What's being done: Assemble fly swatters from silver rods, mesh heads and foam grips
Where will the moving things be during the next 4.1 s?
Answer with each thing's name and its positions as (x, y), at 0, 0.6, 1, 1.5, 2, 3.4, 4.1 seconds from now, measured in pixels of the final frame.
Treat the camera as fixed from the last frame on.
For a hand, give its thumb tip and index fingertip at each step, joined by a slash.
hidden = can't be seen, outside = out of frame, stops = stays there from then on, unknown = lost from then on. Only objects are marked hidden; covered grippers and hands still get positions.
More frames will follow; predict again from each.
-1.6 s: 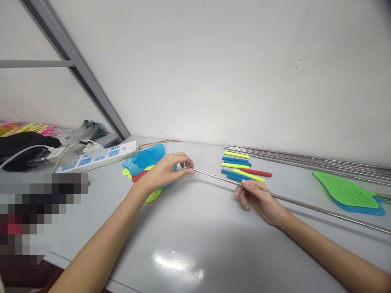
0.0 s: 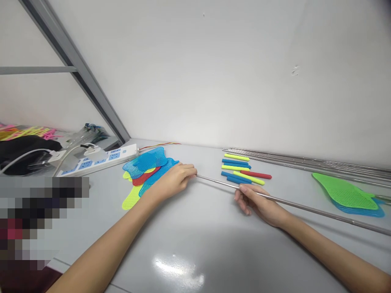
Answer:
long silver rod: (294, 204) (294, 204) (294, 204) (295, 203) (294, 203) (321, 206) (332, 211)
left hand: (184, 178)/(195, 184) (187, 180)/(197, 187) (188, 180)/(197, 186) (189, 180)/(197, 187) (189, 180)/(197, 187) (197, 178)/(196, 184) (195, 174)/(197, 180)

